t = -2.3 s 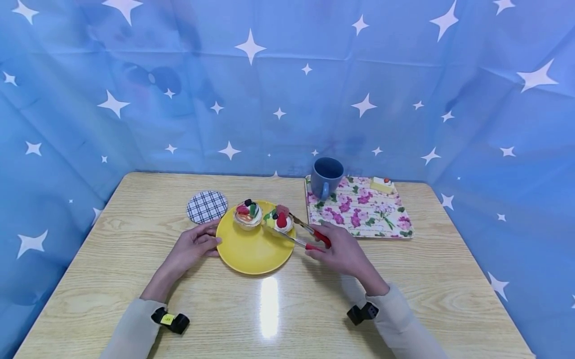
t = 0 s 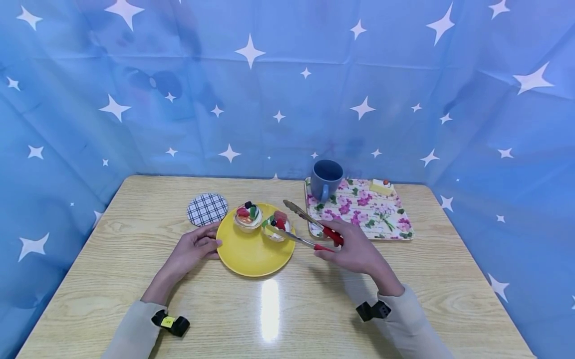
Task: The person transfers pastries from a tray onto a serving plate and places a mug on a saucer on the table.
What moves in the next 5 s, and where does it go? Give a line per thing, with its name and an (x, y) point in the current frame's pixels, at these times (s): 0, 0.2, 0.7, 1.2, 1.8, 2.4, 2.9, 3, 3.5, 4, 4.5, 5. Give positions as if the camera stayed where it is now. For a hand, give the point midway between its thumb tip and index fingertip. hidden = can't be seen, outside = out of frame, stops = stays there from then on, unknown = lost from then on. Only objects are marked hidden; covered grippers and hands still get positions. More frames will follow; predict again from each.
metal tongs with red handles: (317, 235) (319, 234) (326, 229) (335, 223) (349, 216) (361, 213) (370, 212) (371, 212) (379, 212) (386, 213) (392, 213) (398, 213)
right hand: (324, 238) (326, 236) (332, 230) (341, 224) (356, 216) (366, 212) (374, 211) (375, 211) (383, 210) (390, 210) (397, 210) (403, 210)

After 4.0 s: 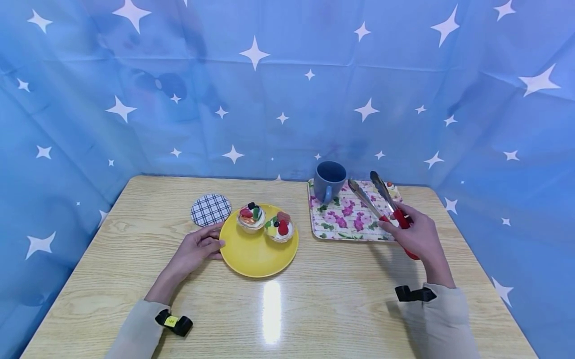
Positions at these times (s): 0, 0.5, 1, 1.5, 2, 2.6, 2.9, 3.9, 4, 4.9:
metal tongs with red handles: (389, 214) (396, 215) (402, 215) (407, 215) (409, 216) (410, 216) (408, 215) (402, 213) stops
right hand: (394, 212) (401, 212) (406, 212) (413, 212) (416, 212) (416, 212) (415, 212) stops

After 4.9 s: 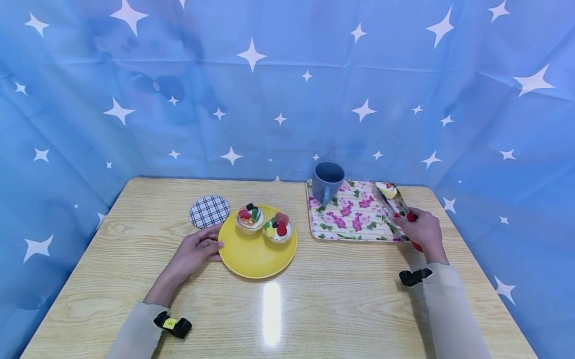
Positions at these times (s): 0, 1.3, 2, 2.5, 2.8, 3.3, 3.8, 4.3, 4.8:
metal tongs with red handles: (402, 214) (397, 218) (396, 217) (395, 218) (394, 218) (393, 218) (392, 218) (391, 218) (386, 218)
yellow rectangular cake slice: (386, 190) (380, 190) (377, 190) (375, 190) (373, 189) (371, 189) (369, 187) (364, 187) (358, 187)
right hand: (410, 213) (404, 216) (402, 215) (401, 216) (400, 216) (399, 217) (399, 217) (395, 217) (389, 219)

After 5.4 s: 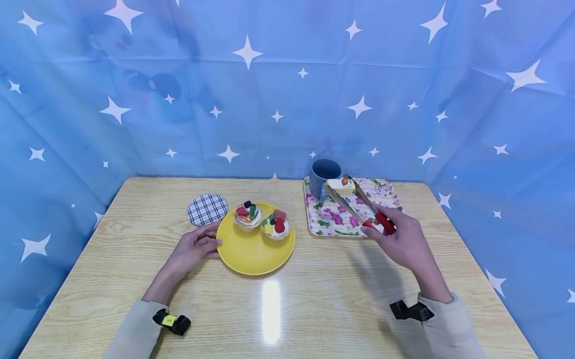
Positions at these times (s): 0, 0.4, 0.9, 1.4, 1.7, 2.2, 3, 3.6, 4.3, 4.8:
metal tongs with red handles: (373, 218) (364, 221) (350, 227) (339, 231) (330, 234) (317, 240) (299, 249) (290, 260) (287, 263) (286, 264)
yellow rectangular cake slice: (341, 185) (330, 190) (316, 196) (302, 201) (292, 205) (278, 215) (258, 225) (247, 239) (249, 246) (249, 248)
right hand: (375, 218) (366, 222) (353, 227) (341, 230) (333, 233) (319, 240) (301, 249) (290, 261) (289, 265) (290, 267)

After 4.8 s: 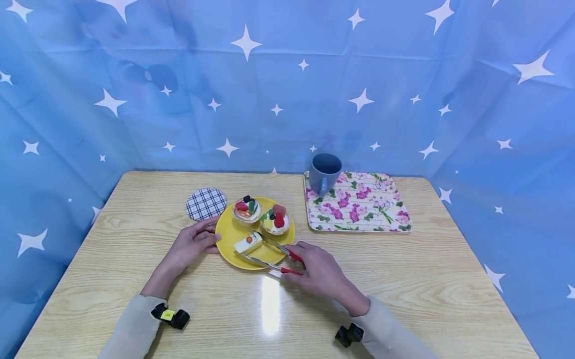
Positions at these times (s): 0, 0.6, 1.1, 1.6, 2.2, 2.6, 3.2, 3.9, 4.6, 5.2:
metal tongs with red handles: (286, 260) (287, 261) (288, 261) (291, 258) (297, 253) (308, 245) (336, 236) (362, 228) (382, 227) (390, 228)
right hand: (289, 263) (289, 264) (291, 263) (292, 259) (298, 252) (310, 247) (339, 234) (365, 226) (386, 223) (395, 226)

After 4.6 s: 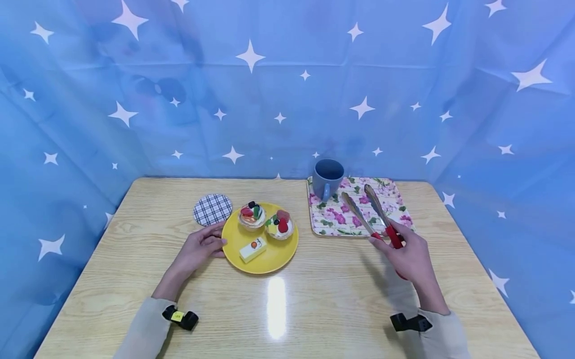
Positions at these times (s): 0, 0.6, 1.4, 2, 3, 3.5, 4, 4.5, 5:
metal tongs with red handles: (383, 231) (392, 233) (401, 239) (404, 242) stops
left hand: (233, 231) (233, 231) (232, 232) (232, 231) (232, 231) (232, 230) (224, 221) (209, 207) (210, 207)
right hand: (387, 228) (397, 231) (409, 237) (412, 243) (413, 238) (410, 224) (394, 213) (375, 201) (361, 195)

